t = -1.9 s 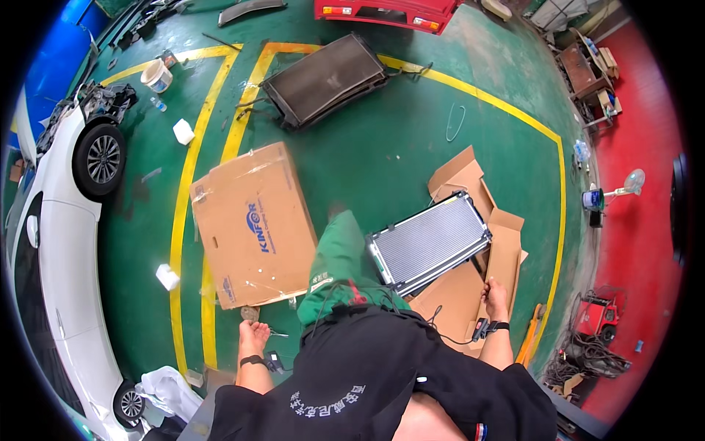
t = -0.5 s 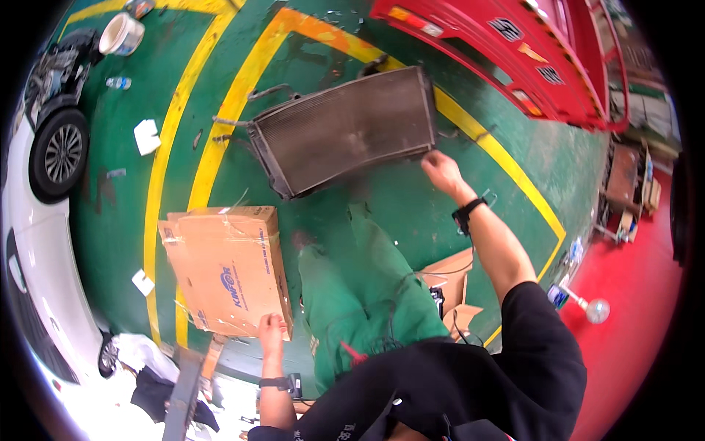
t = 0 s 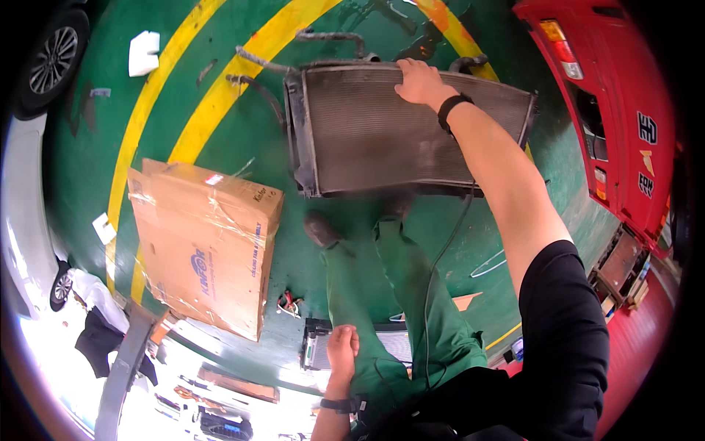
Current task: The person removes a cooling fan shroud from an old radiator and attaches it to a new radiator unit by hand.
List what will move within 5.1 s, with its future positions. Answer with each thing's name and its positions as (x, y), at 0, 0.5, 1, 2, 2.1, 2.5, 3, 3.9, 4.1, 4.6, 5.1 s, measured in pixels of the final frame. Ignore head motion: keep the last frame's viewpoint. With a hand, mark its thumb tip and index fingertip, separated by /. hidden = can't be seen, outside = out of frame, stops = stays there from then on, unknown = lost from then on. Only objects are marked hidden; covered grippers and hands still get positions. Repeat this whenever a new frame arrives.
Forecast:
old dusty radiator and fan assembly with hoses: (397, 130) (395, 136) (396, 142) (399, 160) (403, 162) (398, 164) (400, 168) (403, 163) (404, 166) (404, 169) (394, 160)
left hand: (347, 328)/(354, 329) (348, 330)/(353, 331) (337, 329)/(343, 331) (300, 160)/(292, 150) (295, 164)/(289, 158) (286, 180)/(276, 181) (279, 193)/(271, 190) (300, 273)/(302, 271) (323, 289)/(329, 294) (321, 300)/(329, 297) (344, 319)/(347, 321)
right hand: (402, 81)/(403, 63) (407, 99)/(407, 88) (409, 118)/(405, 103) (410, 174)/(408, 161) (409, 177)/(407, 164) (402, 184)/(398, 171) (392, 189)/(389, 171) (394, 187)/(389, 171) (396, 196)/(392, 182) (399, 198)/(392, 184) (387, 154)/(379, 141)

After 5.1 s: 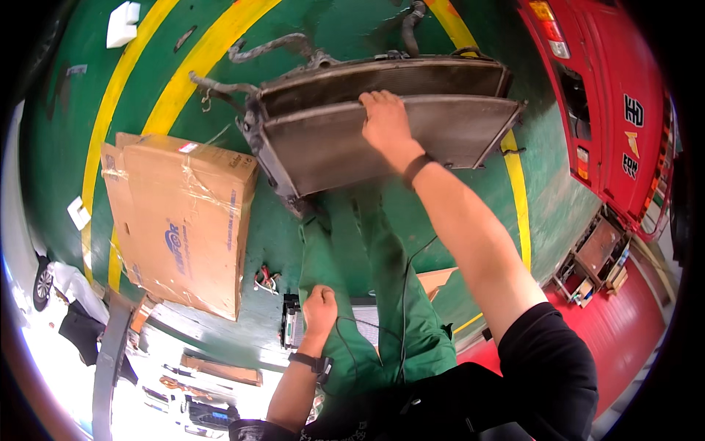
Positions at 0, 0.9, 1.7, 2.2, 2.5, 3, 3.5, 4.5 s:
old dusty radiator and fan assembly with hoses: (378, 123) (345, 122) (352, 164) (361, 192) (373, 201) (394, 218) (402, 223) (402, 233)
left hand: (326, 290)/(329, 292) (326, 291)/(329, 292) (373, 293)/(379, 293) (378, 304)/(381, 303) (392, 301)/(395, 299) (347, 270)/(361, 277) (351, 275)/(353, 279) (354, 288)/(357, 288)
right hand: (372, 113)/(365, 100) (382, 81)/(376, 44) (400, 134)/(399, 90) (392, 179)/(392, 147) (395, 210)/(396, 187) (418, 259)/(411, 243) (416, 280)/(411, 266) (468, 173)/(471, 175)

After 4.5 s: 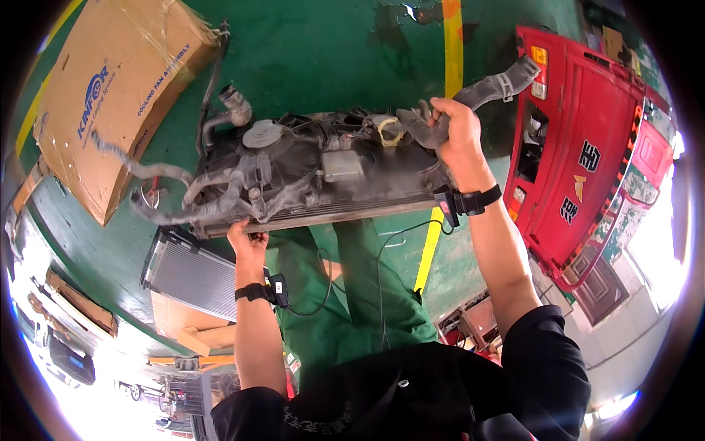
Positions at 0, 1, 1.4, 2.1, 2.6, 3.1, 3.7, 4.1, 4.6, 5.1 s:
old dusty radiator and fan assembly with hoses: (325, 171) (319, 149) (323, 153) (325, 157) (321, 148) (323, 149) (282, 116) stops
small black fastener: hidden hidden hidden hidden hidden (384, 329) (409, 352) (417, 349) (423, 338) (435, 332)
left hand: (244, 218)/(248, 221) (294, 221)/(298, 217) (318, 226)/(322, 225) (352, 272)/(352, 266) (354, 305)/(354, 299) (378, 331)/(378, 324) (401, 354)/(404, 350) (414, 351)/(412, 348) (419, 340)/(420, 339) (430, 335)/(431, 336)
right hand: (438, 101)/(439, 104) (372, 68)/(376, 73) (410, 69)/(417, 70) (409, 132)/(412, 128) (396, 116)/(399, 114) (408, 118)/(411, 117) (489, 192)/(484, 190) (511, 214)/(505, 214) (519, 230)/(515, 230) (472, 292)/(467, 290)

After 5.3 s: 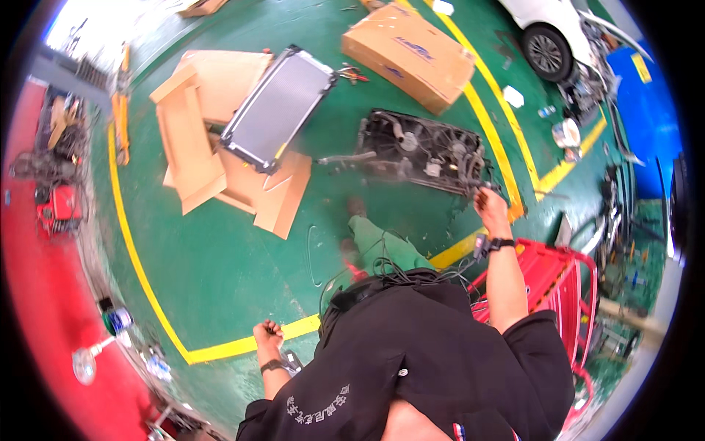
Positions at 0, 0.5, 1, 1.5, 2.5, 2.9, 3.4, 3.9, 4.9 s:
small black fastener: (271, 329) (267, 321) (232, 285) (224, 278) (188, 214) (201, 105) hidden hidden (222, 132)
left hand: (267, 324)/(266, 322) (263, 316)/(257, 307) (228, 285)/(230, 281) (216, 273)/(220, 271) (187, 211)/(187, 210) (200, 109)/(200, 104) (252, 62)/(245, 60) (290, 104)/(286, 109) (312, 128)/(310, 129)
right hand: (483, 187)/(480, 189) (471, 144)/(469, 145) (428, 115)/(425, 116) (416, 110)/(413, 111) (391, 78)/(388, 79) (264, 58)/(267, 64) (253, 49)/(254, 53) (313, 26)/(313, 27) (221, 133)/(221, 135)

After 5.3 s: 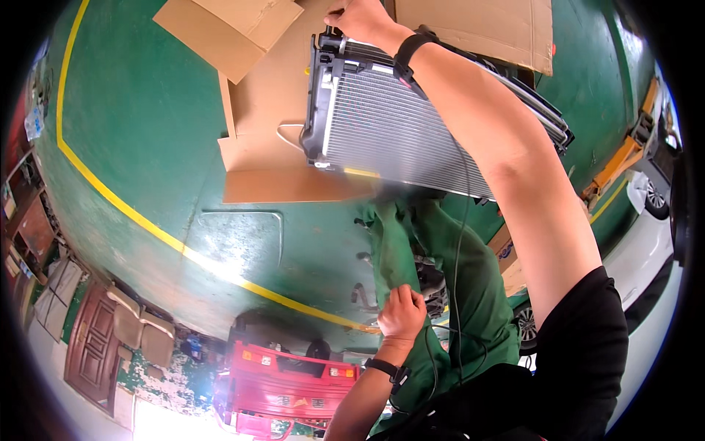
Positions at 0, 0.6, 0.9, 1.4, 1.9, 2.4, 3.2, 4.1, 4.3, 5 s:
new silver radiator with black twin fan shroud: (419, 123) (419, 123) (430, 121) (415, 126) (419, 134) (423, 167) (420, 206) (421, 217) (420, 220) (408, 216)
left hand: (410, 292)/(408, 294) (411, 291)/(409, 294) (407, 292)/(406, 293) (406, 293)/(404, 293) (410, 283)/(405, 282) (409, 287)/(403, 283) (270, 172)/(269, 206) (278, 190)/(277, 212) (289, 191)/(284, 212) (282, 215)/(279, 230)
right hand: (327, 22)/(331, 22) (324, 30)/(326, 28) (346, 55)/(338, 26) (492, 85)/(504, 76) (506, 133)/(513, 103) (508, 197)/(527, 167) (498, 264)/(510, 241) (498, 270)/(505, 256) (497, 271)/(503, 257) (538, 234)/(530, 242)

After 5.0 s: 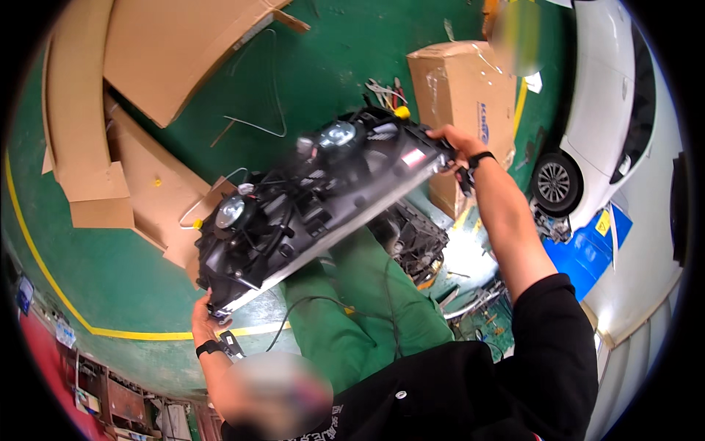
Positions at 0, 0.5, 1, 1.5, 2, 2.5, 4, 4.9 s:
new silver radiator with black twin fan shroud: (314, 207) (313, 204) (319, 198) (334, 205) (368, 253) (437, 237) (440, 126) (451, 133)
left hand: (209, 290)/(219, 296) (205, 288)/(214, 293) (204, 286)/(215, 286) (169, 266)/(181, 276) (140, 213)/(148, 228) (339, 32)/(315, 43) (408, 10)/(403, 12) (432, 17)/(411, 12)
right hand: (429, 135)/(430, 146) (435, 132)/(432, 142) (437, 140)/(426, 148) (461, 186)/(451, 188) (456, 289)/(448, 286) (461, 296)/(453, 290) (435, 219)/(432, 212) (447, 213)/(435, 204)

